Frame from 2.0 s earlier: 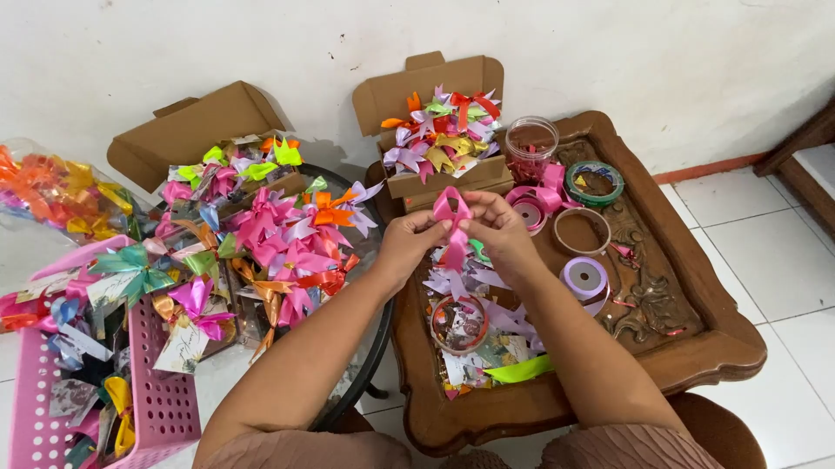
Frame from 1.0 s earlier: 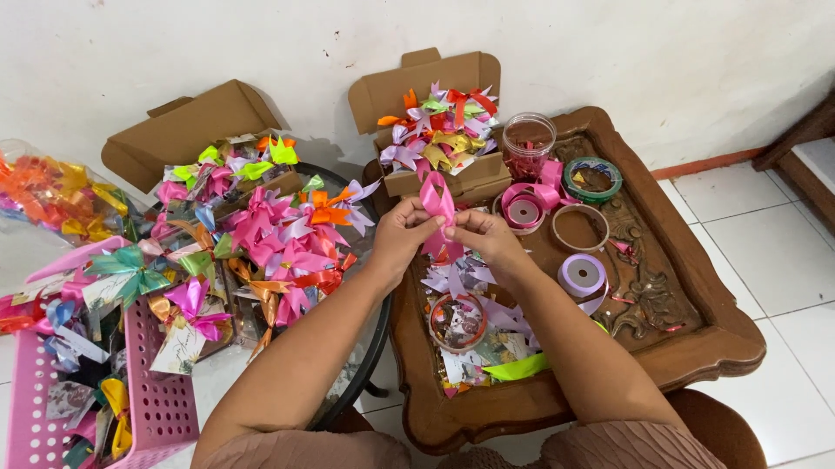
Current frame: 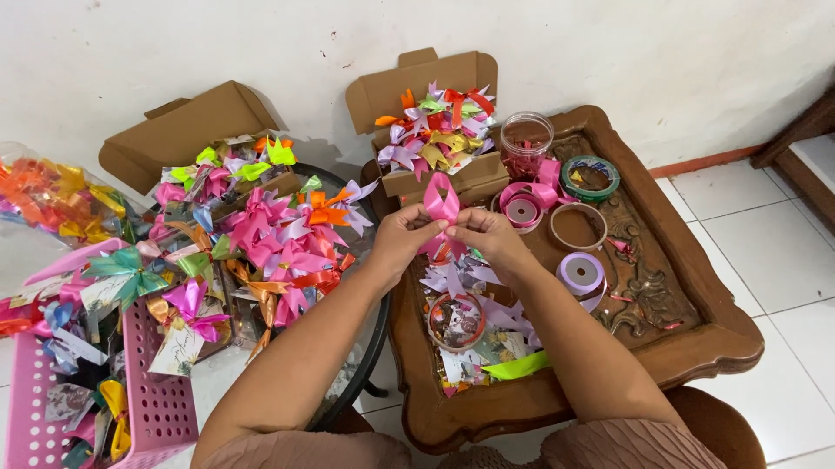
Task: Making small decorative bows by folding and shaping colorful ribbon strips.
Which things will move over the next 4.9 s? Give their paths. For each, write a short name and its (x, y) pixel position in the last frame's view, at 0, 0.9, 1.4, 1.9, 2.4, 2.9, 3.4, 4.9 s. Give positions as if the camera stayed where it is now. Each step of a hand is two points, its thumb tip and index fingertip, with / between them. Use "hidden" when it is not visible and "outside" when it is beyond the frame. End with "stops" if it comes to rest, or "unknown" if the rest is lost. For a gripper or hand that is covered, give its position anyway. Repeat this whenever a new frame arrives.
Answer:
pink satin ribbon bow: (442, 215) (447, 216) (446, 215) (448, 213) (459, 226) (462, 230) (452, 233) (446, 234)
left hand: (447, 225)/(443, 219) (446, 224)/(443, 220) (446, 225)/(442, 220) (449, 227)/(445, 219) (458, 246)/(455, 240) (451, 246)/(450, 239) (451, 239)/(449, 231) (453, 238)/(450, 228)
right hand: (445, 232)/(444, 225) (449, 221)/(453, 222) (448, 220)/(453, 221) (450, 219)/(454, 220) (475, 198)/(467, 215) (475, 206)/(477, 212) (458, 226)/(462, 226) (453, 227)/(456, 224)

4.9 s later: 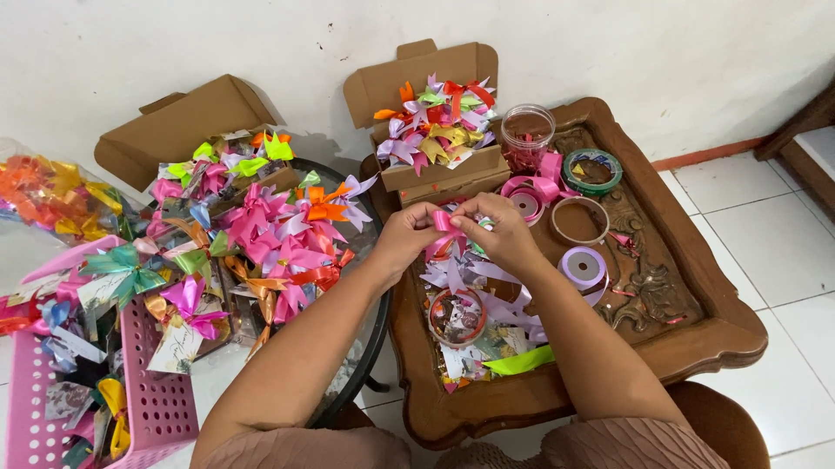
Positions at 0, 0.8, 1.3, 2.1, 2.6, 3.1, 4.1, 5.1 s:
pink satin ribbon bow: (445, 228) (448, 228) (447, 226) (431, 209) (432, 213) (446, 233) stops
thin metallic twist tie: hidden hidden hidden hidden (466, 226) (465, 206) (471, 221) hidden
left hand: (452, 232)/(450, 222) (454, 225)/(453, 218) (452, 224)/(452, 216) (429, 207)/(426, 201) (428, 212)/(426, 205) (438, 237)/(442, 229) stops
right hand: (453, 221)/(455, 218) (457, 217)/(456, 214) (457, 223)/(459, 199) (460, 241)/(458, 232) (460, 231)/(459, 227) (465, 212)/(465, 205) (453, 213)/(452, 210) (447, 220)/(439, 205)

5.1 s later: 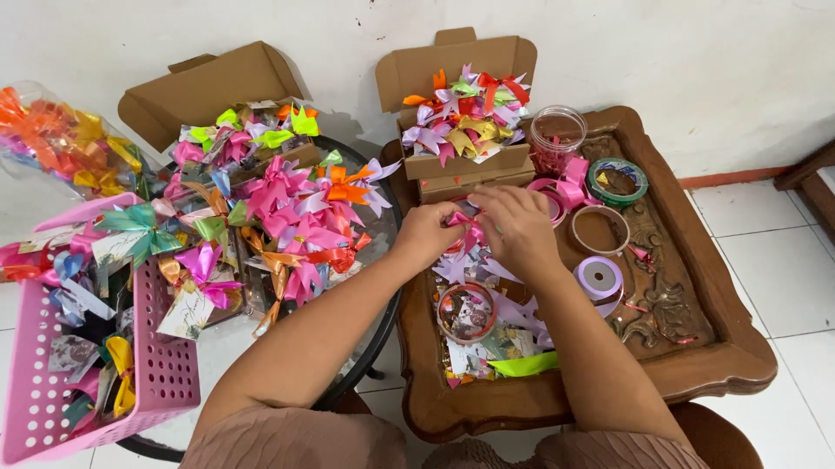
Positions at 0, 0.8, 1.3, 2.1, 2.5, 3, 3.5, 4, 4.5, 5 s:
pink satin ribbon bow: (468, 228) (467, 229) (462, 223) (456, 206) (458, 204) (464, 207) (472, 228) (470, 218) stops
left hand: (462, 233)/(464, 223) (463, 230)/(465, 222) (461, 226)/(468, 204) (451, 205)/(453, 194) (456, 200)/(457, 189) (460, 201)/(458, 191) (473, 224)/(471, 214) (469, 217)/(470, 205) (471, 215)/(470, 205) (480, 219)/(478, 209)
right hand: (477, 215)/(472, 200) (490, 208)/(493, 210) (479, 215)/(481, 221) (461, 226)/(458, 228) (455, 221)/(456, 222) (459, 222)/(462, 215) (472, 236)/(477, 225) (464, 242)/(466, 235) (466, 233)/(473, 232) (466, 237)/(479, 237)

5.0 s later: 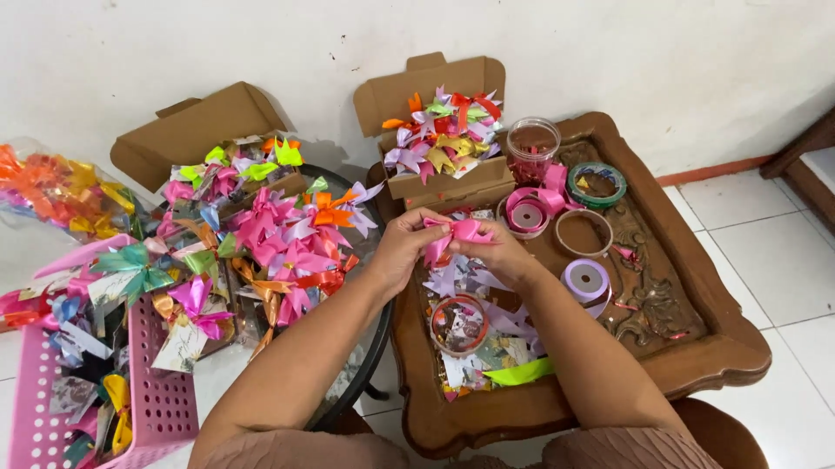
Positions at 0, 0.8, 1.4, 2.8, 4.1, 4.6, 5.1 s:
pink satin ribbon bow: (451, 233) (456, 257) (451, 247) (444, 235) (450, 244) (452, 257) (449, 244)
left hand: (455, 230)/(453, 220) (456, 257)/(455, 249) (451, 248)/(454, 239) (441, 221)/(441, 217) (452, 239)/(452, 231) (453, 246)/(456, 244) (451, 238)/(452, 235)
right hand: (444, 249)/(456, 248) (462, 249)/(464, 243) (459, 230)/(457, 227) (445, 236)/(451, 210) (460, 227)/(452, 221) stops

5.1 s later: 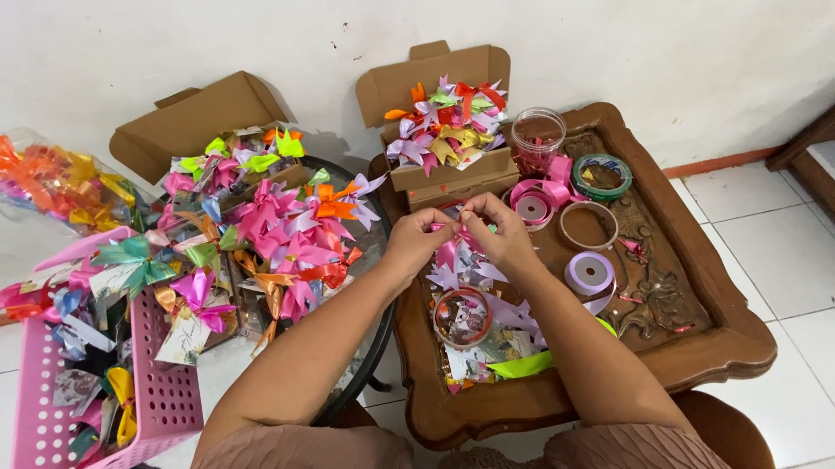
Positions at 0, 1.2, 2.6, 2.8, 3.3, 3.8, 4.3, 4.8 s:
pink satin ribbon bow: (454, 237) (450, 219) (454, 231) (448, 233) (449, 224) (450, 227) (450, 240) (456, 226)
left hand: (456, 231)/(457, 228) (447, 213)/(449, 212) (450, 221)/(449, 208) (449, 221)/(446, 208) (452, 221)/(448, 203) (455, 225)/(441, 192) (451, 228)/(446, 203) (454, 225)/(455, 220)
right hand: (465, 216)/(462, 217) (446, 227)/(449, 225) (483, 220)/(469, 204) (458, 233)/(457, 209) (457, 223)/(462, 194) (458, 219)/(454, 207) (459, 230)/(448, 225) (461, 219)/(464, 193)

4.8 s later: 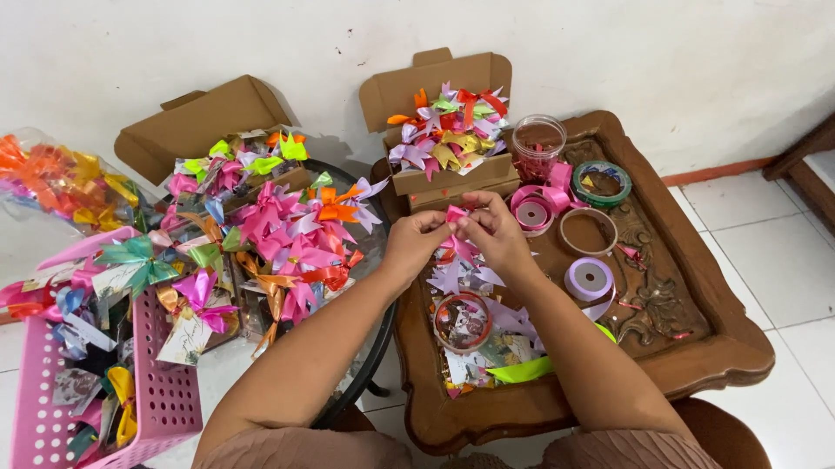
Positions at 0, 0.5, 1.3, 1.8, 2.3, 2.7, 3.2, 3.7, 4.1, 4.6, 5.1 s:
pink satin ribbon bow: (457, 229) (451, 223) (455, 218) (455, 218) (469, 203) (475, 193) (361, 184) (254, 199) stops
left hand: (455, 229)/(456, 224) (444, 220)/(447, 218) (452, 221)/(449, 216) (448, 218)/(446, 216) (453, 222)/(449, 209) (467, 263)/(465, 258) (465, 269)/(457, 259) (462, 262)/(453, 251) (446, 224)/(457, 219) (436, 214)/(451, 208) (444, 219)/(453, 210)
right hand: (462, 222)/(465, 197) (461, 221)/(461, 203) (458, 223)/(457, 209) (464, 217)/(464, 214) (486, 201)/(488, 202) (491, 195)/(494, 194) (372, 176)/(371, 171) (356, 191)/(353, 181) (480, 211)/(478, 200) (483, 241)/(474, 233) (443, 266)/(442, 257)

